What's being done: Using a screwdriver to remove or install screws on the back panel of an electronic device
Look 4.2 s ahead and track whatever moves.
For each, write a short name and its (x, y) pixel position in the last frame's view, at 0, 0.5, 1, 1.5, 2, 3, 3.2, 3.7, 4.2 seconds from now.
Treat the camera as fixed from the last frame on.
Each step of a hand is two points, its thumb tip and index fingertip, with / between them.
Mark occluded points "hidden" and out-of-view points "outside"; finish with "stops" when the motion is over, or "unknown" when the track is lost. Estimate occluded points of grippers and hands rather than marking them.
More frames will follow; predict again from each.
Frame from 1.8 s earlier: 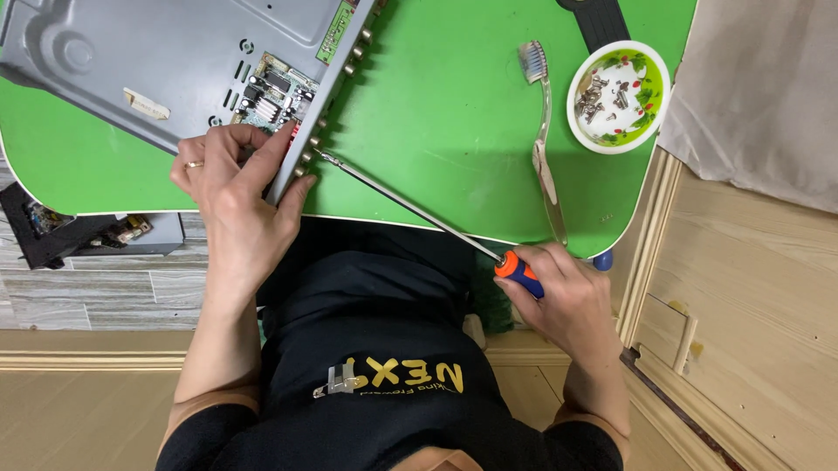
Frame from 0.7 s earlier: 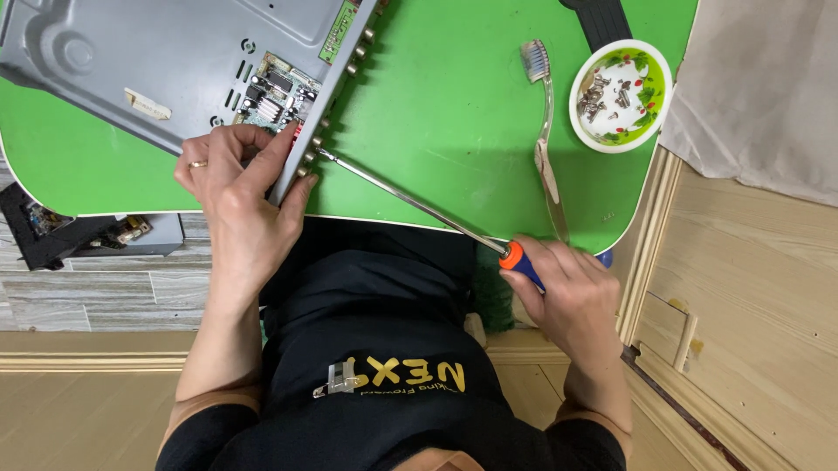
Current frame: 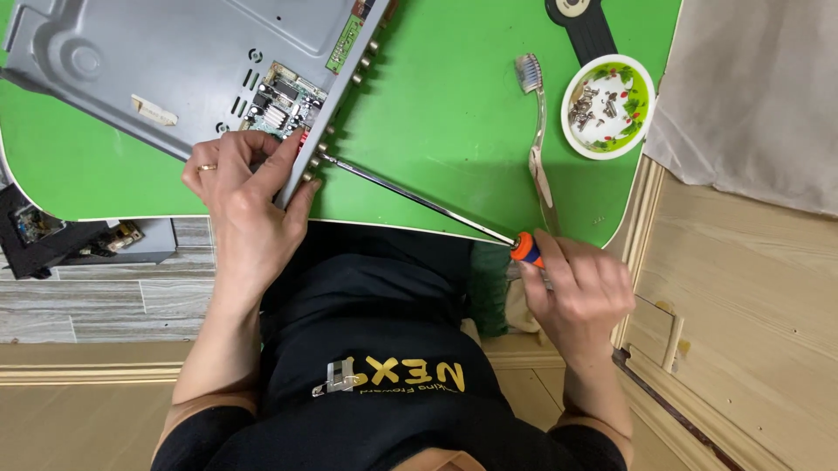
right hand: (523, 260)/(539, 233) (515, 280)/(535, 257) (529, 271)/(539, 261) (519, 283)/(533, 261) (544, 273)/(555, 252) (552, 303)/(573, 270) (565, 272)/(549, 263) (563, 284)/(562, 254) (571, 268)/(554, 261)

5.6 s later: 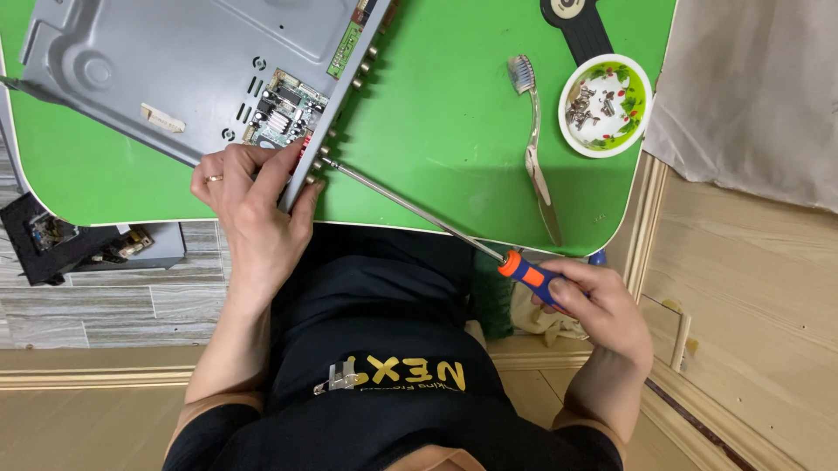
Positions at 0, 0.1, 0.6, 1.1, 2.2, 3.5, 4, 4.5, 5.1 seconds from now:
long screwdriver with blue and orange handle: (460, 235) (459, 235) (475, 241) (476, 238) (451, 222) stops
gray metal device chassis with circuit boards: (203, 77) (204, 76) (202, 77) (204, 83) (223, 72) stops
small metal screw: (325, 160) (324, 159) (344, 164) (349, 147) (324, 126) stops
left hand: (319, 177)/(302, 140) (318, 177)/(301, 138) (317, 174)/(299, 138) (326, 181)/(291, 128) (336, 160)/(314, 102) (337, 167)/(313, 112) stops
right hand: (551, 285)/(531, 275) (550, 282)/(526, 275) (574, 290)/(548, 281) (571, 295)/(548, 276) (539, 275)/(515, 274) (543, 277)/(518, 277) (539, 276)/(518, 279) (538, 276)/(517, 276) (540, 278)/(516, 272)

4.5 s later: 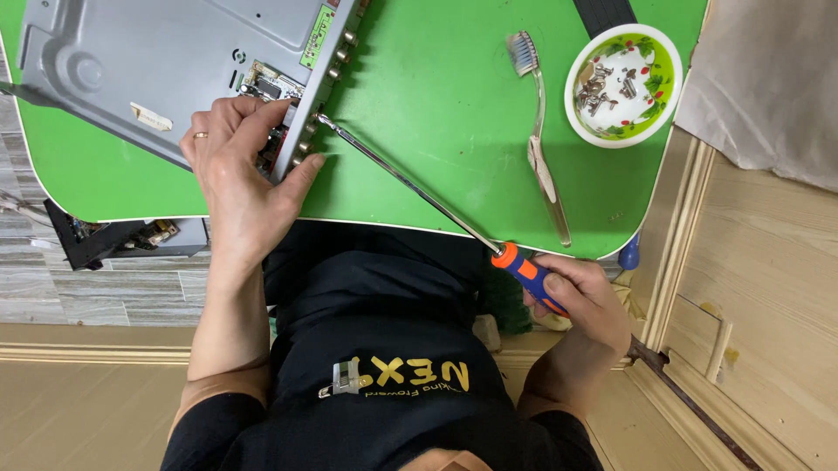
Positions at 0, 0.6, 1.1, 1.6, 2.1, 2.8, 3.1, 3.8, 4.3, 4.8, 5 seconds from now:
left hand: (323, 161)/(290, 105) (322, 160)/(291, 106) (309, 140)/(298, 92) (305, 128)/(302, 101) stops

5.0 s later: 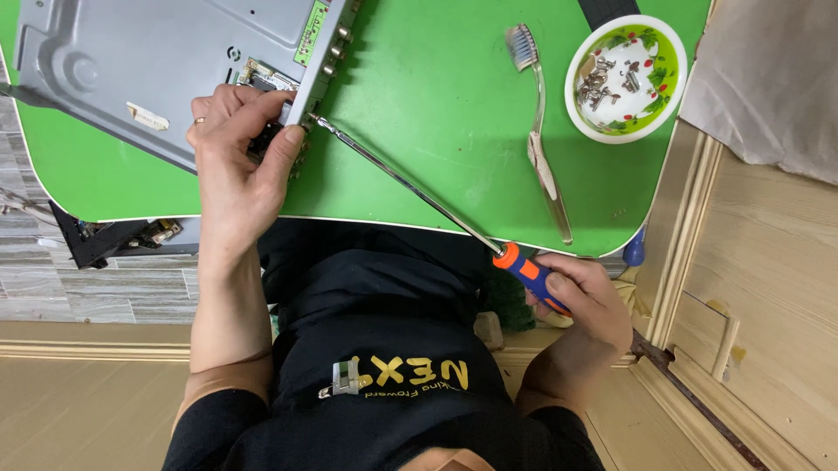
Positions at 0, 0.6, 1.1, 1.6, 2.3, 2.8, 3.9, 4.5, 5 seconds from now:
long screwdriver with blue and orange handle: (453, 216) (453, 216) (452, 216) (471, 215) (498, 188) (493, 200) (495, 197) (484, 205) (488, 194)
gray metal device chassis with circuit boards: (185, 67) (184, 67) (185, 66) (182, 65) (172, 68) stops
small metal screw: (313, 115) (313, 116) (313, 119) (317, 116) (325, 116) (328, 116) stops
right hand: (548, 278)/(525, 272) (546, 275)/(523, 275) (544, 277)/(522, 276) (546, 289)/(575, 260) (648, 261)/(658, 231) (599, 284)/(642, 254) (591, 278)/(629, 244) (606, 283)/(585, 264) (582, 279)/(617, 229)

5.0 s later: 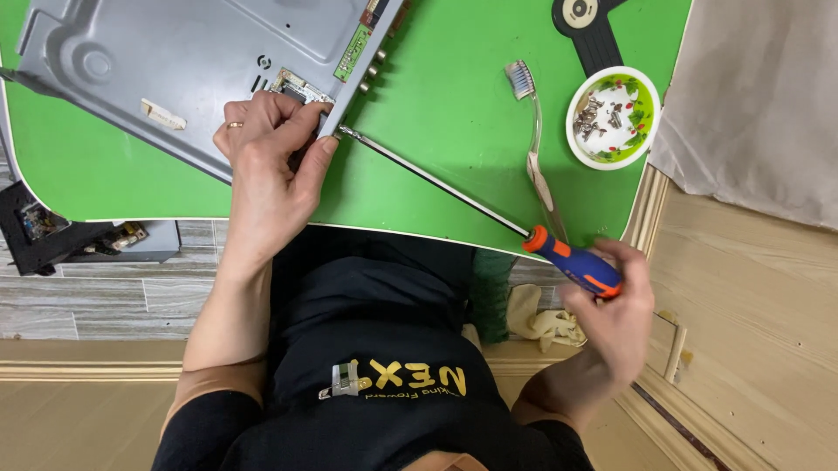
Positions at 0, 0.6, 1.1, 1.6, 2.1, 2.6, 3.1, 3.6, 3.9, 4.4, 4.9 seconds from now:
long screwdriver with blue and orange handle: (483, 209) (486, 216) (488, 214) (487, 216) (488, 216) (487, 216) (488, 214) (487, 214) (492, 210) (497, 227) (600, 278)
left hand: (332, 139)/(333, 114) (336, 140)/(333, 114) (334, 142)/(333, 113) (335, 142)/(333, 116) (334, 142)/(334, 115) (333, 143)/(333, 115) (334, 143)/(334, 114) (334, 162)/(329, 110) stops
right hand: (568, 288)/(598, 244) (583, 292)/(585, 262) (611, 287)/(586, 275) (606, 277)/(585, 267) (584, 300)/(598, 267) (618, 288)/(585, 273) (567, 305)/(605, 266) (576, 300)/(595, 264) (578, 296)/(611, 249) (591, 310)/(603, 278) (778, 390)/(725, 359)

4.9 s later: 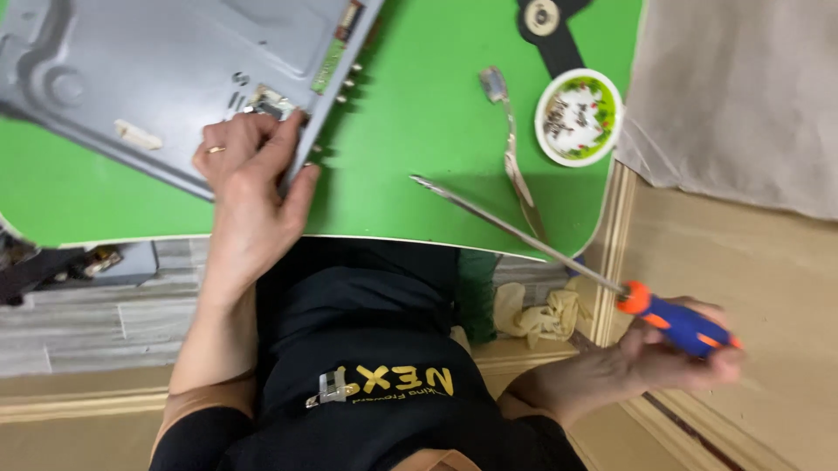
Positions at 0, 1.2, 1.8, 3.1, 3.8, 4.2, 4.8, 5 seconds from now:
long screwdriver with blue and orange handle: (576, 267) (700, 312) (697, 317) (711, 324) (632, 282) (634, 284) (639, 301) (626, 305)
gray metal device chassis with circuit boards: (183, 81) (201, 79) stops
left hand: (314, 168)/(304, 117) (584, 64)/(569, 63) (564, 83)/(565, 92) (584, 128)/(593, 122) (462, 177)/(472, 166) (466, 185)/(479, 173) (466, 191)/(477, 181) (453, 182)/(465, 172)
right hand: (745, 358)/(696, 334) outside/(835, 408) outside/(831, 402) outside/(829, 416) (798, 387)/(776, 331) (798, 388)/(775, 334) (800, 413)/(771, 361) (761, 429)/(772, 377)

